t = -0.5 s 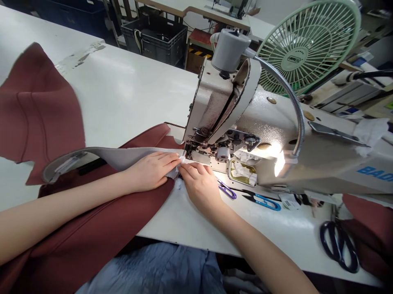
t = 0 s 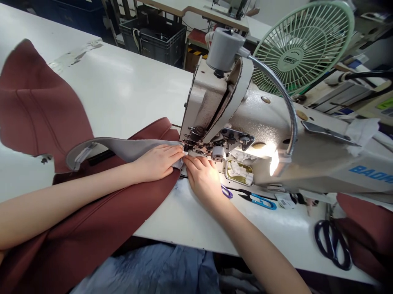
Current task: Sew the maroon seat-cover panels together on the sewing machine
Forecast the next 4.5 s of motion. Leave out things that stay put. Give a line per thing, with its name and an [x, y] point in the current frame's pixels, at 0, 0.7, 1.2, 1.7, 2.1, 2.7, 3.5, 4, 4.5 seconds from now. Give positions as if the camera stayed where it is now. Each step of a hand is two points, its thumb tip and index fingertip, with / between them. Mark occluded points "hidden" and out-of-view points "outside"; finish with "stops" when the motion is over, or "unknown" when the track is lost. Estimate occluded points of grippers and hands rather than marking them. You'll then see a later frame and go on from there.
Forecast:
large maroon seat-cover assembly: [107, 204] [100, 174] [101, 187] [105, 187] [85, 170] [67, 129] [87, 160] [90, 216] [101, 216]
left hand: [172, 164]/[184, 155] [169, 185]/[180, 168] [173, 168]/[179, 161] [168, 165]/[178, 156] [43, 135]/[70, 123] outside [20, 214]/[30, 224] outside outside
right hand: [188, 166]/[184, 158] [187, 170]/[185, 168] [190, 165]/[187, 154] [188, 166]/[185, 154] [169, 175]/[162, 167] [118, 153]/[121, 144] [157, 163]/[145, 152] [162, 166]/[144, 157] [162, 166]/[140, 153]

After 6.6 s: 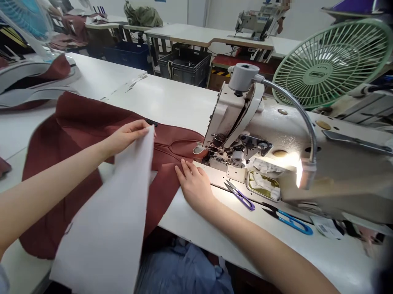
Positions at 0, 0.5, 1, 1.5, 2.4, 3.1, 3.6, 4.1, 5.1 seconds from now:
large maroon seat-cover assembly: [104, 131] [110, 135] [118, 131] [137, 129] [144, 125] [145, 129] [145, 125] [147, 125] [157, 126]
white-backed maroon rectangular panel: [111, 220] [141, 219] [143, 213] [151, 207] [150, 205] [151, 207] [154, 205] [158, 200] [177, 177]
left hand: [152, 132]/[152, 137] [187, 151]/[187, 153] [186, 159]/[193, 160] [196, 157]/[202, 162] [198, 158]/[205, 162] [197, 170]/[205, 169] [196, 168]/[206, 165] [189, 185]/[201, 180] [195, 172]/[201, 172]
right hand: [183, 176]/[177, 166] [182, 174]/[180, 172] [186, 180]/[186, 182] [197, 185]/[196, 181] [200, 183]/[197, 184] [186, 199]/[183, 201] [194, 196]/[192, 198] [189, 216]/[186, 212] [226, 204]/[220, 195]

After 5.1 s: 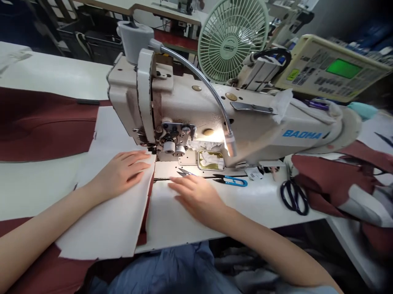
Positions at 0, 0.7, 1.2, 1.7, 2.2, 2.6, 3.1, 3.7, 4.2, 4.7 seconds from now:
large maroon seat-cover assembly: [49, 131] [56, 133] outside outside [7, 128] [5, 124] [6, 125] [4, 124] [4, 127] [17, 132]
white-backed maroon rectangular panel: [114, 188] [114, 188] [116, 178] [115, 180] [115, 184] [114, 180] [114, 176] [116, 171] [114, 156] [116, 152]
small white label: [253, 172] [255, 173] [145, 160] [143, 161] [147, 161] [147, 159] hidden hidden hidden hidden
left hand: [142, 171]/[150, 168] [142, 171]/[148, 170] [140, 168]/[148, 158] [141, 169]/[153, 163] [139, 169]/[154, 161] [137, 166]/[155, 158] [139, 165]/[153, 160] [140, 160]/[151, 156] [133, 198]/[150, 174] [137, 192]/[149, 185]
right hand: [179, 192]/[173, 185] [261, 180]/[258, 179] [162, 165]/[163, 168] [158, 178]/[147, 173] [155, 185]/[149, 183] [154, 187]/[149, 182] [154, 185]/[148, 180] [155, 180]/[149, 174] [148, 208]/[146, 202] [151, 200]/[152, 206]

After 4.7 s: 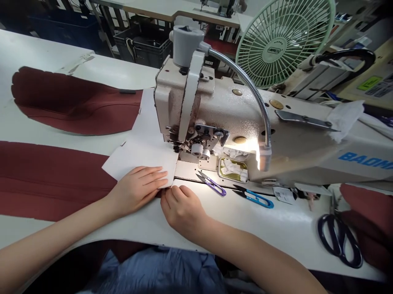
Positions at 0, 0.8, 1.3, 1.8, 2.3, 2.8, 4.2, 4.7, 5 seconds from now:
large maroon seat-cover assembly: [80, 118] [83, 123] [87, 108] [84, 107] [74, 102] [88, 136] [18, 152] outside outside
white-backed maroon rectangular panel: [144, 145] [150, 119] [157, 108] [158, 106] [158, 102] [150, 112] [106, 136] [64, 154] [64, 154]
small white label: hidden hidden hidden [173, 101] [169, 99] [161, 106] hidden hidden hidden
left hand: [156, 187]/[168, 183] [163, 163]/[171, 167] [170, 155]/[170, 156] [173, 147]/[173, 149] [165, 137]/[168, 134] [110, 121]/[94, 122] [132, 158]/[140, 143] outside/[172, 261] outside
right hand: [168, 198]/[168, 204] [180, 178]/[175, 175] [182, 169]/[174, 161] [182, 169]/[174, 160] [181, 167]/[173, 159] [180, 169]/[173, 162] unknown

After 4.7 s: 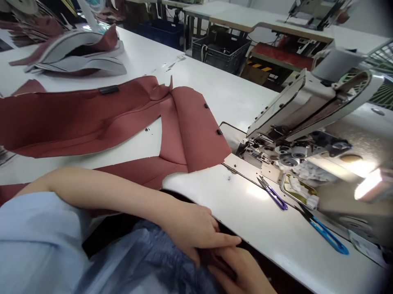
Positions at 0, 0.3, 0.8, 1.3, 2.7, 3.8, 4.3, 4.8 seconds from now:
large maroon seat-cover assembly: [117, 127] [117, 127] [117, 127] [117, 127] [165, 143] [170, 135] [172, 135] [174, 133]
white-backed maroon rectangular panel: [198, 129] [198, 129] [198, 129] [198, 129] [197, 113] [204, 112] [204, 114] [205, 117]
white-backed maroon piece with black strips: [215, 261] [203, 237] [209, 137] [205, 116] [224, 116] [239, 120] [239, 118] [241, 117]
left hand: [207, 270]/[241, 242] [183, 193]/[192, 214] [194, 148]/[223, 118] [211, 152]/[233, 143] [227, 148]/[230, 151] [232, 153]/[236, 162] [235, 153]/[240, 160] [236, 151]/[240, 160]

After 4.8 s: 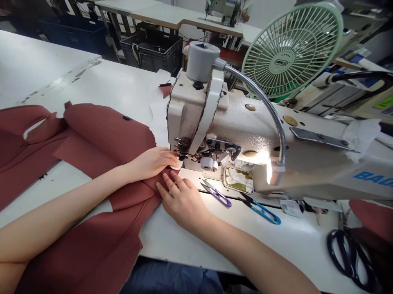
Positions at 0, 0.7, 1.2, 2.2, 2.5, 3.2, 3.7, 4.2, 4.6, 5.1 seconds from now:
large maroon seat-cover assembly: [86, 163] [90, 162] [94, 161] [96, 159] [97, 161] [91, 154] [88, 160] [96, 161] [94, 160] [87, 160]
white-backed maroon rectangular panel: [111, 135] [117, 133] [119, 136] [119, 135] [118, 132] [108, 134] [93, 138] [97, 137] [84, 133] [68, 130]
white-backed maroon piece with black strips: [162, 121] [164, 139] [159, 138] [152, 133] [148, 135] [158, 141] [132, 139] [139, 136] [134, 130] [131, 130]
left hand: [169, 160]/[178, 167] [174, 159]/[177, 163] [179, 163]/[182, 164] [177, 163]/[177, 166] [178, 165]/[177, 171] [154, 161]/[158, 156] [149, 178]/[163, 176] [172, 175]/[173, 173] [172, 165]/[177, 169] [171, 166]/[173, 172]
right hand: [164, 196]/[159, 183] [169, 193]/[164, 179] [171, 186]/[168, 173] [171, 188]/[169, 173] [171, 186]/[169, 174] [173, 186]/[167, 175] [172, 188]/[168, 175] [194, 194]/[188, 183] [244, 184]/[242, 180] [245, 185]/[243, 186]

